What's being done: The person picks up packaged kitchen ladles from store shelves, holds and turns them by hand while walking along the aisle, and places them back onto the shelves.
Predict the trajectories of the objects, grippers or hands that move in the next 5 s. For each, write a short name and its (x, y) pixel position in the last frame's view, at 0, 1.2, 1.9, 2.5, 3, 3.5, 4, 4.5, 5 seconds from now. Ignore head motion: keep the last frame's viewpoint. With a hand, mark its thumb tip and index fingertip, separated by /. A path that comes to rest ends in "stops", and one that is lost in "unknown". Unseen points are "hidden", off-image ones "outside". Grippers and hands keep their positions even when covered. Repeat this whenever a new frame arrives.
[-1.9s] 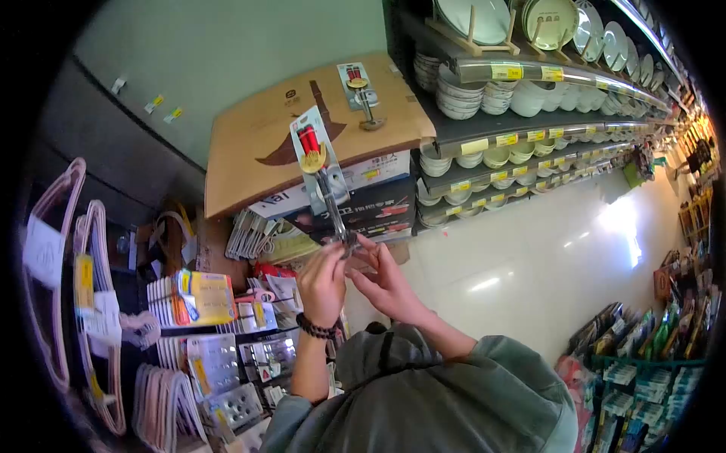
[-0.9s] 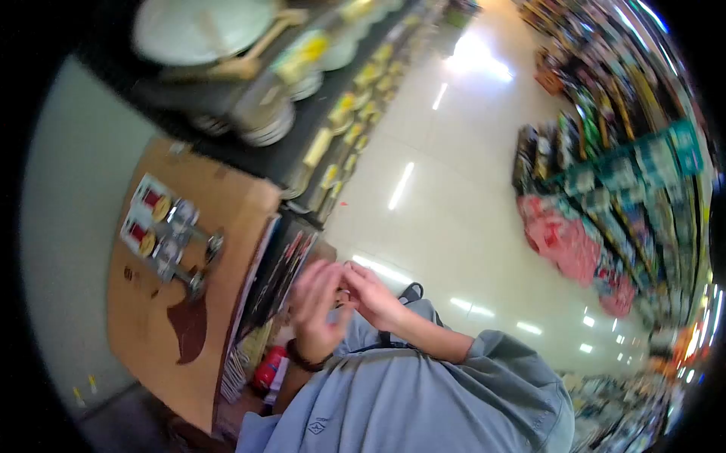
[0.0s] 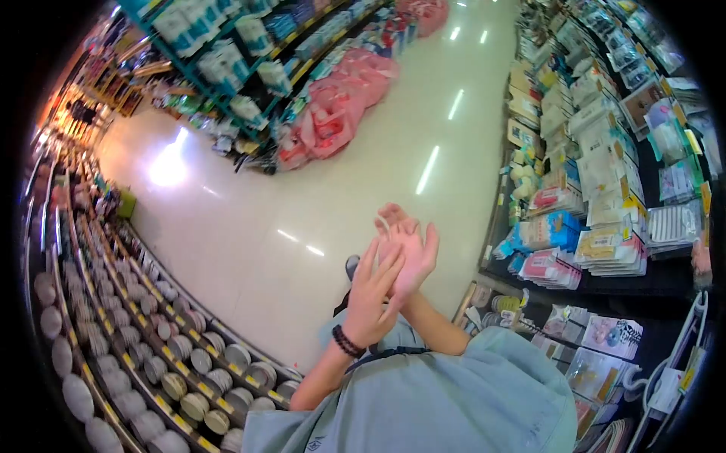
left hand: (405, 289)/(402, 257) (493, 3)/(494, 7) outside outside outside outside outside outside outside
right hand: (433, 221)/(412, 229) (511, 9)/outside (529, 1)/outside (538, 1)/outside outside outside outside outside outside

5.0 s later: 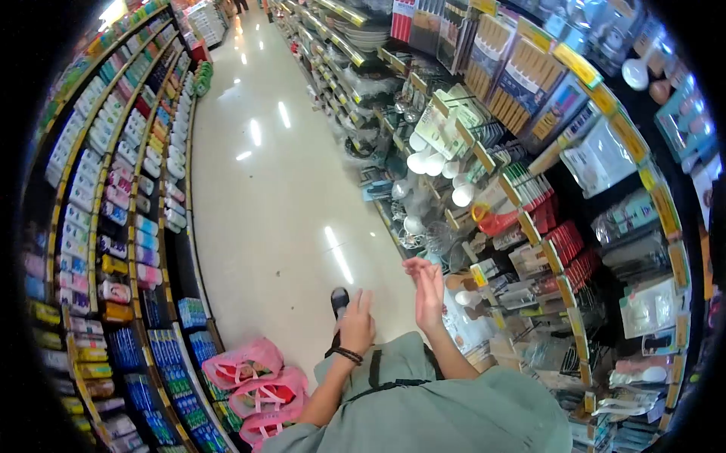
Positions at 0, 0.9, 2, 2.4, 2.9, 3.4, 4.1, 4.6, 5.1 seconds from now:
red-handled ladle pack on light blue card: hidden hidden (397, 78) (363, 83) (344, 104) (311, 171) (255, 230) (315, 243) (371, 225)
left hand: (369, 317)/(370, 295) (371, 100)/(373, 97) (392, 78)/(392, 82) (364, 78)/(364, 82) (343, 93)/(345, 99) (276, 156)/(292, 160) (236, 212)/(237, 221) (306, 252)/(310, 260) (390, 298)/(390, 301)
right hand: (426, 269)/(417, 270) (381, 142)/(376, 154) (383, 90)/(375, 94) (363, 103)/(355, 103) (331, 116)/(325, 111) (286, 169)/(289, 173) (251, 228)/(262, 234) (324, 247)/(314, 242) (435, 258)/(416, 267)

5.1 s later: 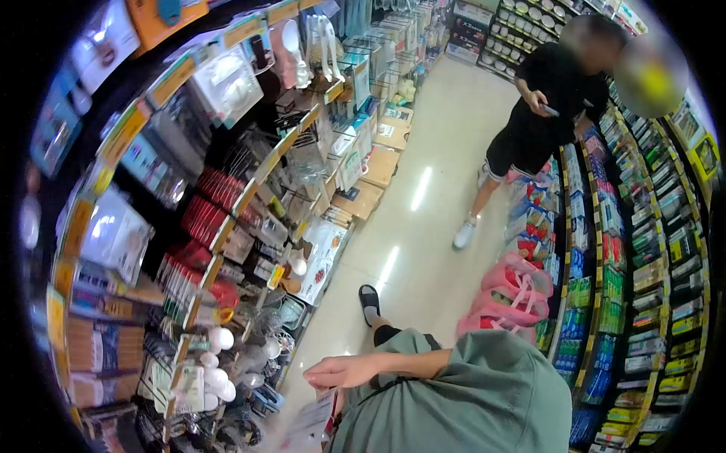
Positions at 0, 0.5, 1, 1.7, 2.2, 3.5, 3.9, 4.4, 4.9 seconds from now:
red-handled ladle pack on light blue card: (316, 419) (317, 273) (422, 98) (482, 66) (502, 56) (502, 25) (496, 21) (494, 11) (486, 10)
left hand: (357, 363)/(358, 359) (369, 227)/(369, 229) (430, 124)/(430, 127) (476, 72)/(477, 74) (494, 58)/(496, 61) (507, 28)/(506, 28) (497, 22)/(496, 22) (490, 13)/(488, 10) (484, 13)/(484, 10)
right hand: (307, 380)/(324, 384) (343, 181)/(352, 194) (447, 74)/(447, 84) (483, 60)/(481, 57) (501, 55)/(503, 54) (508, 26)/(504, 26) (495, 20)/(493, 20) (492, 12)/(493, 13) (484, 11)/(486, 11)

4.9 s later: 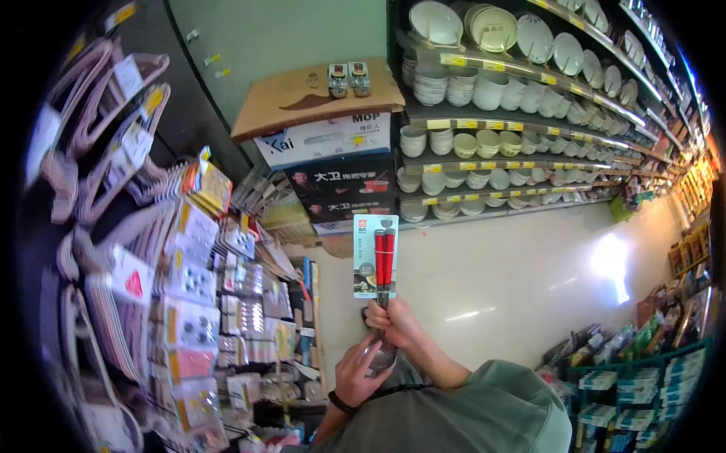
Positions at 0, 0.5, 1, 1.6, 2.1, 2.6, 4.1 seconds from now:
red-handled ladle pack on light blue card: (382, 287) (319, 149) (302, 80) (322, 70) hidden hidden hidden
left hand: (391, 363)/(379, 341) (330, 199)/(318, 182) (309, 105)/(303, 99) (322, 87)/(320, 85) (412, 113)/(418, 111) (436, 359)/(454, 371) unknown
right hand: (376, 303)/(388, 315) (335, 175)/(321, 185) (319, 106)/(323, 104) (330, 90)/(333, 96) (396, 134)/(393, 145) (467, 356)/(462, 339) unknown

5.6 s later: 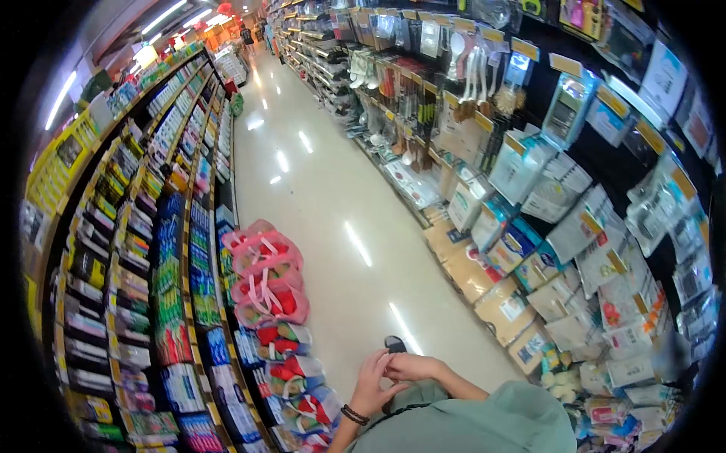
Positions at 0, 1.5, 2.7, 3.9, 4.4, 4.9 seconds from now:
red-handled ladle pack on light blue card: hidden hidden hidden hidden (344, 51) (326, 60)
left hand: (407, 383)/(395, 356) (300, 121)/(301, 116) (314, 72)/(314, 71) (351, 52)/(352, 51) (344, 52)/(343, 53) (327, 56)/(327, 57)
right hand: (387, 377)/(386, 375) (302, 141)/(304, 143) (318, 77)/(320, 78) (341, 58)/(342, 61) (337, 60)/(339, 61) (324, 64)/(325, 65)

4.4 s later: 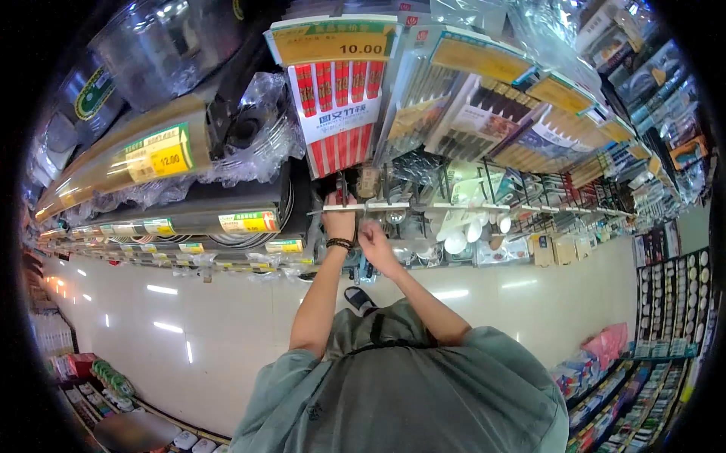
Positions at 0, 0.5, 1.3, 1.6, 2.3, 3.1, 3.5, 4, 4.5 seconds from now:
red-handled ladle pack on light blue card: (344, 190) (355, 268) (472, 357) (508, 381) (554, 390) (591, 354) (620, 316) (627, 304) (650, 288)
left hand: (350, 195)/(341, 197) (370, 263)/(349, 260) (428, 379)/(432, 372) (471, 398)/(472, 389) (533, 399)/(532, 393) (585, 356)/(585, 351) (615, 324)/(612, 322) (626, 310)/(624, 313) (649, 295)/(647, 296)
right hand: (360, 235)/(362, 228) (356, 279)/(360, 279) (465, 363)/(462, 361) (504, 385)/(502, 384) (544, 396)/(542, 391) (583, 357)/(581, 356) (615, 327)/(612, 331) (626, 315)/(626, 317) (648, 299)/(647, 302)

